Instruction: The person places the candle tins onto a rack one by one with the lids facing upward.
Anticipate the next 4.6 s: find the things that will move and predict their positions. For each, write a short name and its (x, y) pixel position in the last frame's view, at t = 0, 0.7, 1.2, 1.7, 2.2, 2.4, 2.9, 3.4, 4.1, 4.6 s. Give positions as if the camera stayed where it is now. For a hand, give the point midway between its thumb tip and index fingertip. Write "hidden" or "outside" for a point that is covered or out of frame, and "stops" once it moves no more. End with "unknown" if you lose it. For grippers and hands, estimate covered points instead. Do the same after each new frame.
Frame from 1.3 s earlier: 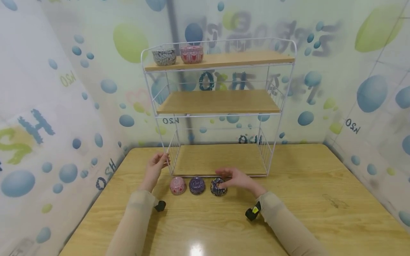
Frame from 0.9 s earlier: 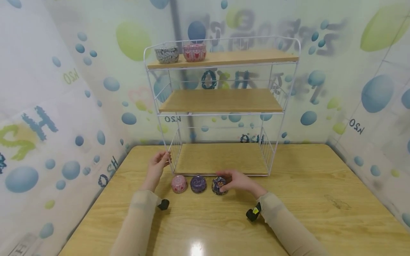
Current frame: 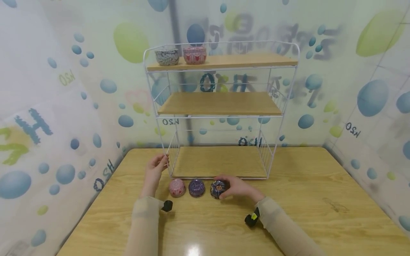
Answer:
dark multicolored floral candle tin: (218, 188) (218, 188) (219, 186) (222, 179) (223, 176) (224, 174) (226, 170) (226, 169) stops
right hand: (213, 188) (213, 189) (213, 185) (216, 179) (218, 175) (219, 175) (219, 171) (220, 169) stops

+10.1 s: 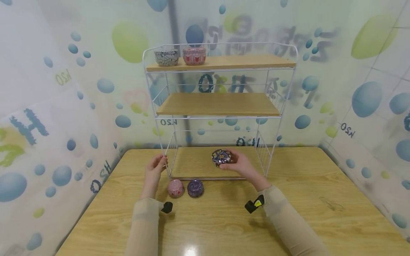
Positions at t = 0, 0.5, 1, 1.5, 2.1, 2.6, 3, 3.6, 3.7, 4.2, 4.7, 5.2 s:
dark multicolored floral candle tin: (222, 157) (222, 153) (226, 146) (225, 140) (226, 133) (225, 129) (226, 125) (227, 121) (227, 120) (228, 114) (231, 106) (232, 95)
right hand: (218, 158) (218, 153) (221, 147) (221, 141) (222, 133) (221, 129) (222, 125) (223, 121) (223, 120) (223, 113) (226, 106) (228, 94)

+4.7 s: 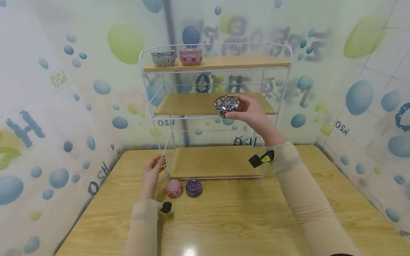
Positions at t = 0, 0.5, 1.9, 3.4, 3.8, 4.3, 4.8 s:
dark multicolored floral candle tin: (227, 106) (229, 95) (230, 70) (230, 52) (225, 50) (222, 49) (222, 48)
right hand: (222, 105) (225, 94) (224, 69) (224, 50) (222, 46) (217, 47) (216, 47)

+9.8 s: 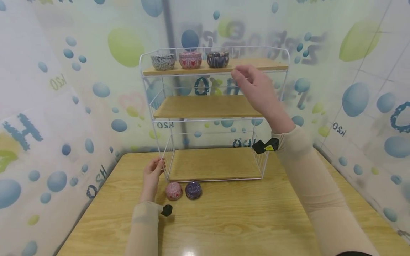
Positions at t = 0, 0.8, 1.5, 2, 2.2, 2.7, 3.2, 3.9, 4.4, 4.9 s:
right hand: (230, 69) (214, 114) (202, 140) (198, 153) (197, 157) (194, 165) (191, 175) (189, 186) (188, 190) (188, 190)

